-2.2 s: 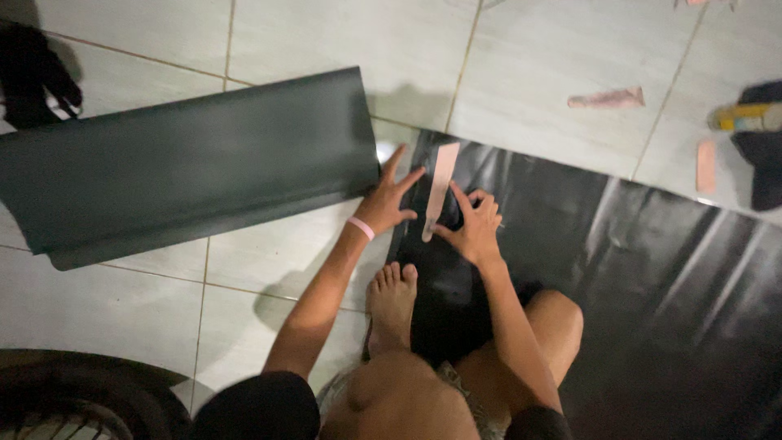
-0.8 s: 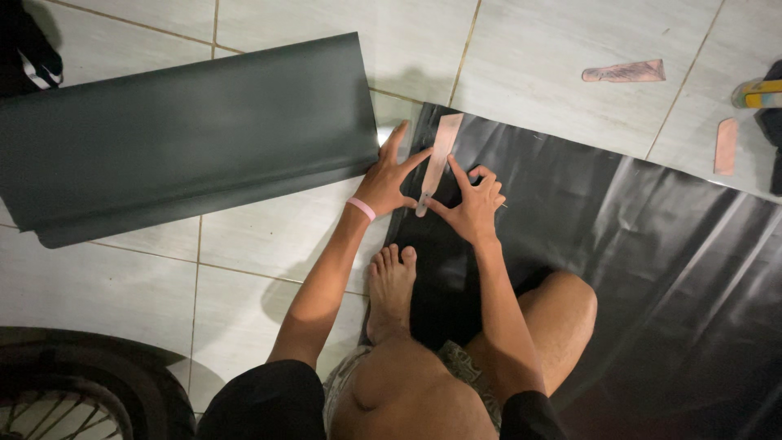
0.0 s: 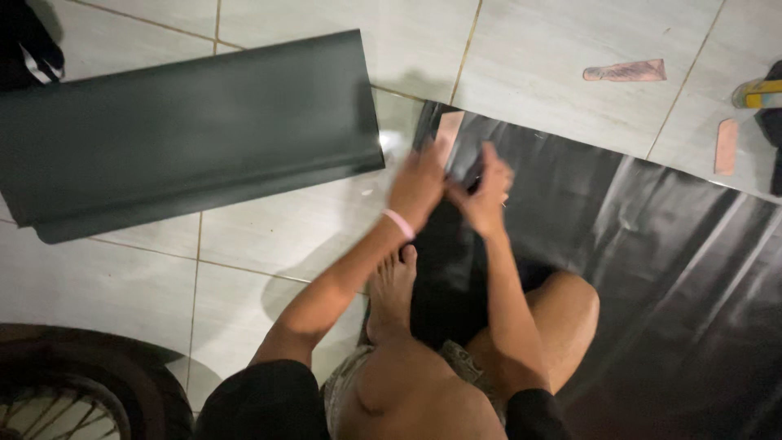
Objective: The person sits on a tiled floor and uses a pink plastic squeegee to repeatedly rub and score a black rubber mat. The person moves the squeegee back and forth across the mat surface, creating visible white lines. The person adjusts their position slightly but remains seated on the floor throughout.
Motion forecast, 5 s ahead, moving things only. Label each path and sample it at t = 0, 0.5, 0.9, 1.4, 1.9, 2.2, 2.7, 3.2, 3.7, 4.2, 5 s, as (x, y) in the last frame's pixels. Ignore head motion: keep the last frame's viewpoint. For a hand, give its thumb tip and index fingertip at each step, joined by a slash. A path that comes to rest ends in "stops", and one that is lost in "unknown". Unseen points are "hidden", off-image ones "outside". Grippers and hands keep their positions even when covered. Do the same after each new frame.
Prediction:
long pink plastic squeegee with holes: (444, 149) (444, 154) (444, 157) (443, 150) (441, 159) (440, 159) (440, 159) (440, 158) (431, 150) (467, 184) (453, 176)
thin metal scribing tool: (505, 203) (496, 175) (488, 150) (477, 117) (429, 223) (425, 221) (427, 222) (434, 210) (455, 196) (519, 212) (514, 227)
left hand: (440, 175)/(443, 137) (425, 204)/(450, 171) (419, 206)/(450, 167) (456, 179)/(453, 170) (419, 214)/(439, 159) (421, 215)/(438, 162) (419, 215)/(438, 163) (418, 213)/(436, 165) (418, 201)/(429, 173) (469, 189)/(464, 192) (430, 208)/(444, 164)
right hand: (446, 183)/(484, 144) (432, 212)/(422, 209) (459, 156)/(452, 146) (494, 120)/(485, 117) (445, 242)/(434, 223) (444, 239)/(431, 226) (444, 236)/(434, 225) (450, 220)/(443, 208) (478, 209)/(471, 202) (533, 208)/(526, 207) (442, 230)/(461, 189)

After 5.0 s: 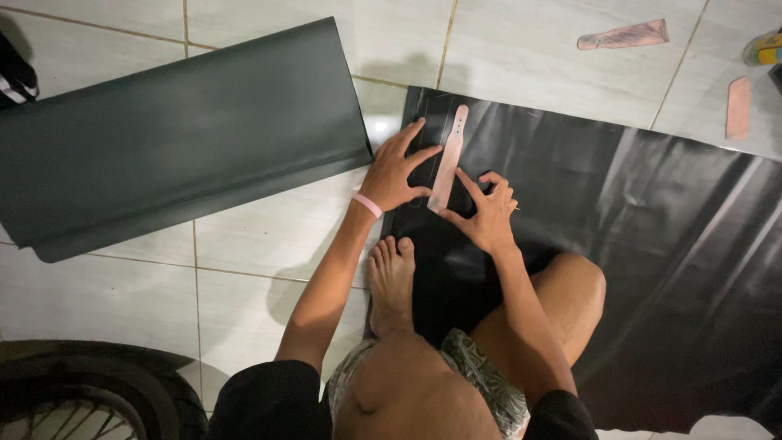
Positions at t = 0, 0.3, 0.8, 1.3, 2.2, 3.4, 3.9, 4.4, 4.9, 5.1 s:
long pink plastic squeegee with holes: (450, 160) (451, 160) (451, 157) (451, 157) (457, 149) (455, 144) (451, 157) stops
thin metal scribing tool: (516, 208) (517, 207) (517, 206) (517, 205) hidden (478, 119) (441, 216) (480, 158) (470, 129) (474, 121)
left hand: (429, 195)/(439, 149) (430, 198)/(447, 153) (432, 196)/(444, 155) (431, 196)/(444, 156) (447, 189)/(464, 162) (459, 156)/(456, 135) (433, 178)/(441, 151) (436, 192)/(445, 162) (439, 178)/(458, 163) (439, 178)/(459, 163)
right hand: (442, 216)/(459, 173) (441, 222)/(460, 173) (443, 219)/(461, 171) (443, 218)/(461, 171) (455, 203)/(443, 191) (496, 133)/(486, 120) (461, 233)/(451, 219) (495, 173)/(486, 166) (488, 136)/(481, 133) (493, 127)/(485, 124)

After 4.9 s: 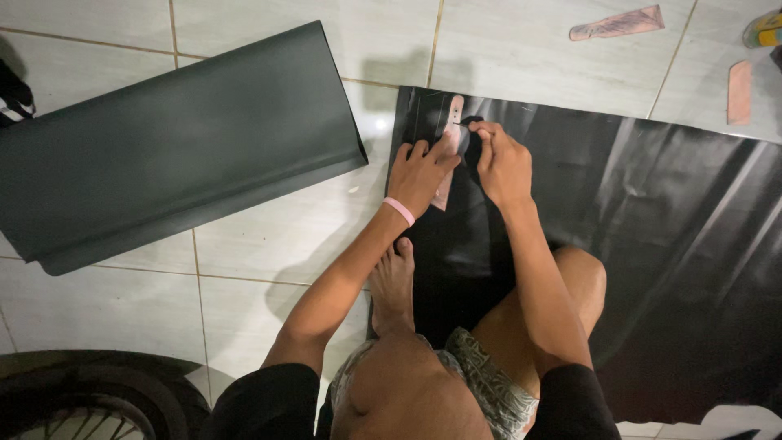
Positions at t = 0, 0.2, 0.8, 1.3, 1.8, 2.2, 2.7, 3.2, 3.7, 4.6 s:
long pink plastic squeegee with holes: (450, 149) (450, 149) (403, 148) (417, 125) (487, 148) (487, 153) (490, 158) (488, 161) (484, 162) (471, 154)
thin metal scribing tool: (466, 125) (469, 117) (523, 137) (552, 159) (549, 206) hidden hidden hidden hidden hidden
left hand: (437, 176)/(455, 160) (437, 176)/(457, 159) (409, 155)/(398, 140) (409, 143)/(406, 131) (435, 159)/(426, 134) (409, 144)/(405, 130) (407, 145)/(399, 134) (439, 173)/(439, 134) (428, 164)/(438, 144) (454, 202)/(461, 151)
right hand: (484, 131)/(477, 129) (488, 122)/(481, 119) (555, 148)/(542, 143) (579, 164)/(566, 162) (483, 195)/(514, 155) (474, 205)/(497, 159) (475, 211)/(500, 166) (471, 215)/(498, 169) (466, 220)/(493, 172) (456, 215)/(480, 164)

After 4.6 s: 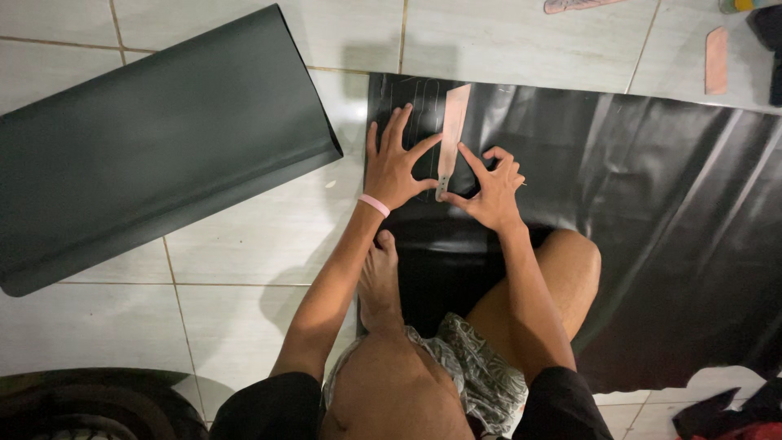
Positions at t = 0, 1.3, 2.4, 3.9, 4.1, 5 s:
long pink plastic squeegee with holes: (451, 138) (454, 131) (446, 135) (441, 129) (408, 109) (472, 119)
thin metal scribing tool: hidden hidden hidden (458, 171) (489, 163) (494, 206)
left hand: (437, 189)/(441, 136) (445, 183)/(463, 154) (431, 179)/(438, 147) (428, 177)/(442, 144) (420, 158)/(413, 132) (374, 169)/(364, 146)
right hand: (440, 202)/(461, 148) (457, 197)/(445, 195) (485, 158)/(471, 132) (481, 183)/(471, 173) (522, 182)/(509, 173) (453, 156)/(491, 137)

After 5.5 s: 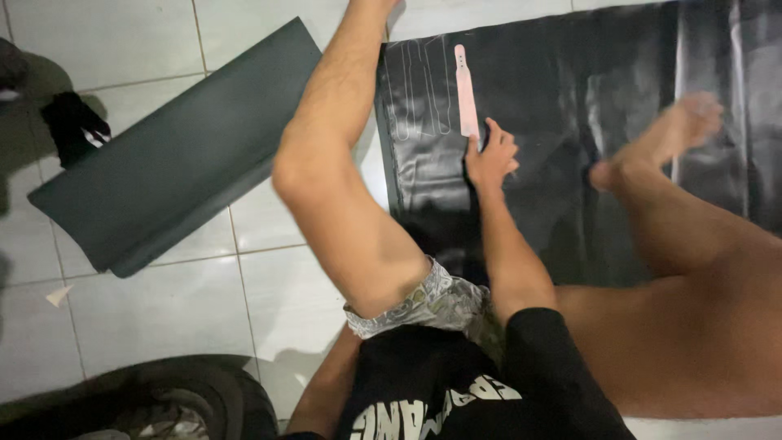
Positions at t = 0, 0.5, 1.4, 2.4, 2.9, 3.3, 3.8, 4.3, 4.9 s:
long pink plastic squeegee with holes: (466, 95) (467, 122) (456, 116) (456, 118) (455, 117) (456, 116) (456, 117) (457, 113) (454, 109)
thin metal scribing tool: hidden hidden (529, 155) (533, 149) (533, 150) (533, 149) hidden hidden (462, 57)
right hand: (469, 133)/(491, 112) (471, 163)/(481, 143) (467, 165)/(467, 133) (469, 173)/(469, 139) (469, 172)/(469, 138) (469, 171)/(470, 137) (483, 125)/(471, 110) (479, 123)/(464, 121) (486, 61)/(470, 56)

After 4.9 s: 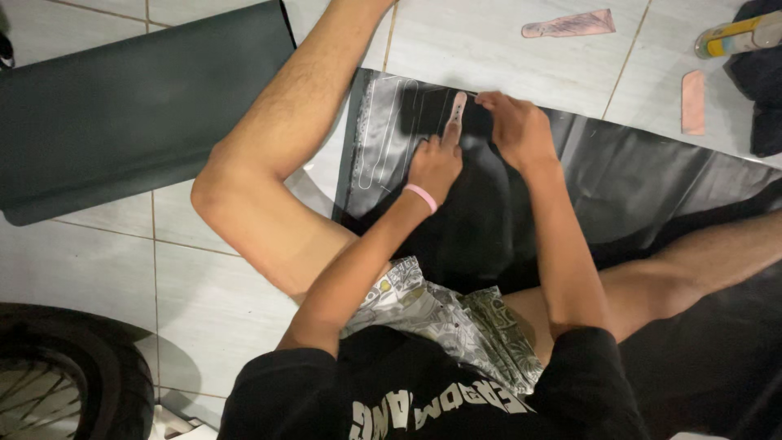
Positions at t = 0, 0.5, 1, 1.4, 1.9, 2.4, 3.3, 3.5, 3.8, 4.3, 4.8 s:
long pink plastic squeegee with holes: (451, 134) (449, 148) (449, 146) (447, 145) (445, 141) (414, 148) (466, 149) (464, 148) (464, 146) (465, 145) (469, 141)
thin metal scribing tool: (474, 95) (441, 215) (473, 158) (464, 119) (465, 106) (544, 168) (530, 207) (529, 206) (529, 206) (529, 205) hidden
left hand: (451, 155)/(450, 138) (424, 158)/(440, 141) (426, 165)/(442, 145) (432, 163)/(450, 153) (431, 161)/(451, 151) (415, 151)/(418, 127) (444, 196)/(456, 144) (444, 197)/(457, 145) (445, 196)/(458, 143) (446, 200)/(461, 140) (461, 185)/(480, 160)
right hand: (497, 111)/(483, 98) (455, 226)/(444, 216) (486, 173)/(478, 168) (480, 124)/(475, 120) (482, 107)/(477, 103) (571, 178)/(559, 172) (453, 209)/(470, 169) (452, 209)/(469, 169) (450, 207)/(470, 168) (451, 207)/(471, 169) (469, 192)/(463, 182)

